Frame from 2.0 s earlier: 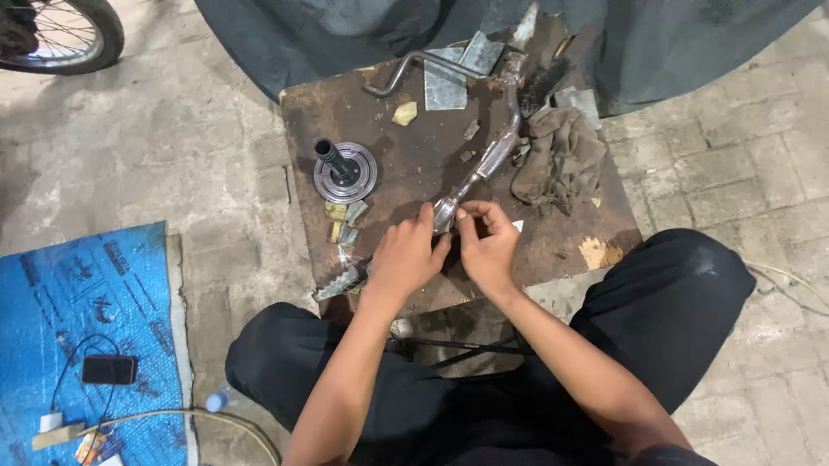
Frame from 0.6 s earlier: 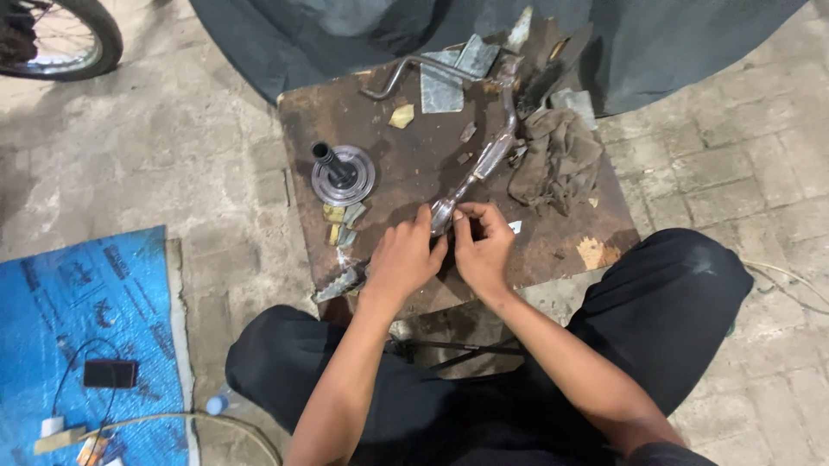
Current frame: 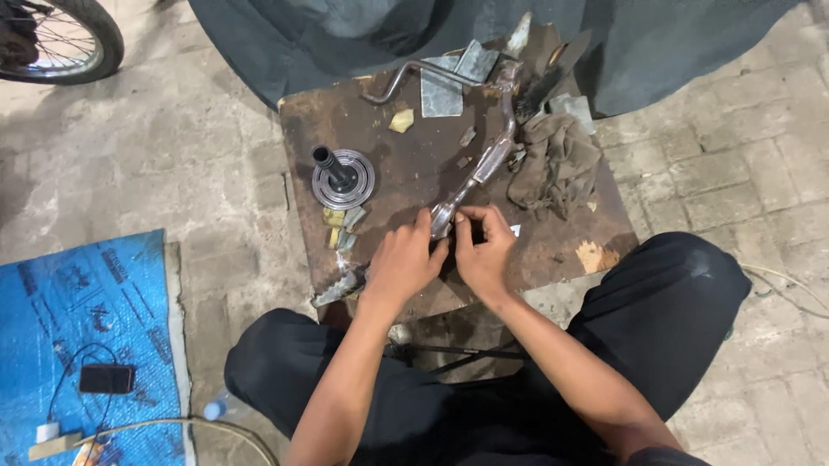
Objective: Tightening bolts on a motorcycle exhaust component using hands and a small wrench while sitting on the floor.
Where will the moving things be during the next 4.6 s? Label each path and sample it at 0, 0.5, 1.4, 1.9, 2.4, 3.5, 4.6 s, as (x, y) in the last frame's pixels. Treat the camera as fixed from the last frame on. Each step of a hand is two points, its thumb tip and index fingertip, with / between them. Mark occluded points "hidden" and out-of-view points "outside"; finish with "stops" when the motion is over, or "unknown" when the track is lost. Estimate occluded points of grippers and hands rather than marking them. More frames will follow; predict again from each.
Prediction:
right hand: (461, 214)/(457, 215) (459, 220)/(455, 221) (455, 227)/(450, 233) (452, 226)/(449, 234) (474, 205)/(474, 207) (480, 222)/(473, 215) (459, 227)/(460, 229)

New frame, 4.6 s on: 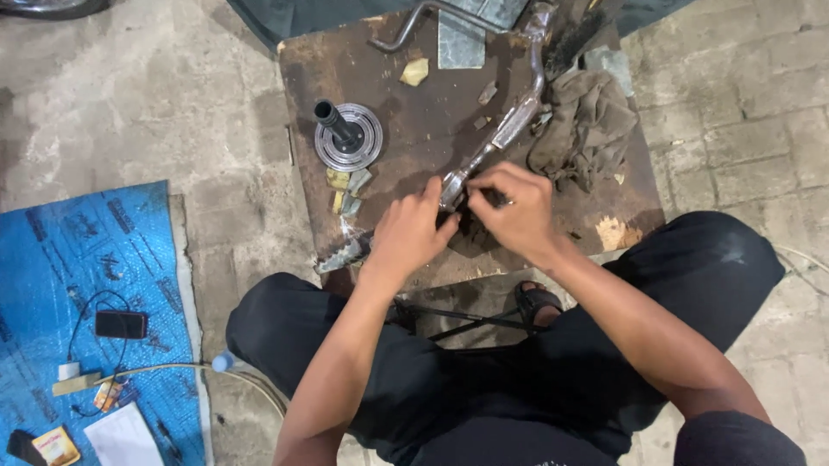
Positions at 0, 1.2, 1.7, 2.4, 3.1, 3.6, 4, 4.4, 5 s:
right hand: (470, 188)/(472, 190) (456, 202)/(456, 205) (466, 190)/(466, 194) (472, 183)/(472, 184) (462, 193)/(464, 195) (460, 196)/(460, 200) (471, 181)/(467, 185) (465, 186)/(468, 189) (472, 182)/(470, 182)

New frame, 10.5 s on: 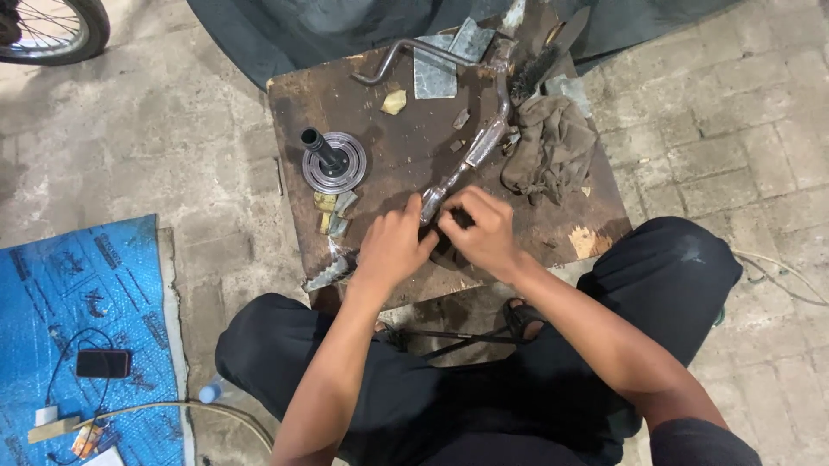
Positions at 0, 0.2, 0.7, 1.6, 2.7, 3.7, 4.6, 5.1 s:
small flat silver blade: (508, 215) (508, 215) (508, 215) (508, 215) (508, 215) (508, 215) (494, 224) (487, 228)
right hand: (443, 207)/(447, 212) (447, 203)/(450, 209) (469, 205)/(465, 196) (463, 240)/(459, 233) (453, 203)/(449, 206) (437, 223)/(443, 232) (456, 226)/(459, 221) (510, 219)/(510, 200)

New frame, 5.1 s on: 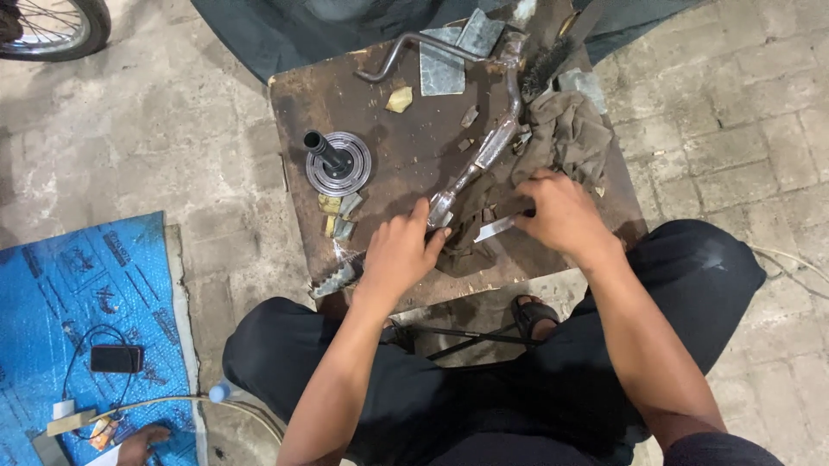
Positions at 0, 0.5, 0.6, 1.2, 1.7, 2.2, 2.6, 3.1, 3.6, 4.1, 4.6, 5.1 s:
small flat silver blade: (495, 229) (494, 226) (505, 256) (492, 248) (496, 177) (488, 204) (483, 204) (477, 205) (475, 204) (480, 184) hidden hidden
right hand: (518, 219)/(519, 199) (509, 241)/(513, 236) (513, 236)/(518, 225) (502, 257)/(499, 248) (499, 192)/(508, 182) (482, 200)/(477, 199) (495, 193)/(474, 199) (482, 198)/(469, 199) (482, 190)/(475, 189) (488, 183)/(480, 191) (482, 179)/(484, 199) (482, 175)/(477, 191)

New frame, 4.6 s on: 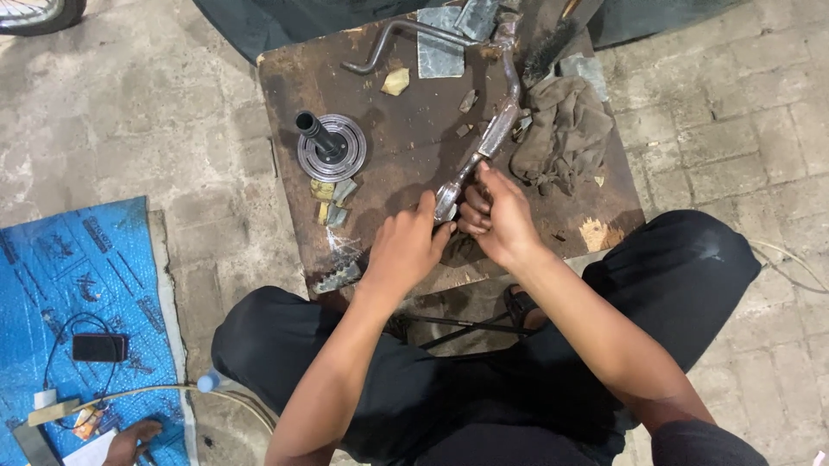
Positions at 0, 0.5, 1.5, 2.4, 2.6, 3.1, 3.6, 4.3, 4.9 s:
bent chrome motorcycle pedal lever: (496, 133) (495, 134) (497, 134) (497, 133) (497, 134) (498, 131) (496, 130) (488, 144) (487, 150)
small flat silver blade: hidden hidden hidden (487, 172) (486, 167) (493, 188) (516, 136) (549, 63) (542, 62)
left hand: (445, 229)/(428, 206) (443, 230)/(427, 205) (444, 229)/(430, 206) (446, 230)/(431, 205) (447, 231)/(432, 205) (448, 230)/(430, 202) (450, 223)/(435, 193) (441, 221)/(425, 202) (451, 212)/(443, 191)
right hand: (486, 164)/(487, 184) (486, 160)/(480, 176) (486, 163)/(477, 176) (479, 178)/(477, 190) (482, 169)/(474, 183) (493, 163)/(466, 179) (495, 172)/(484, 199) (546, 67)/(537, 53) (537, 63)/(536, 57)

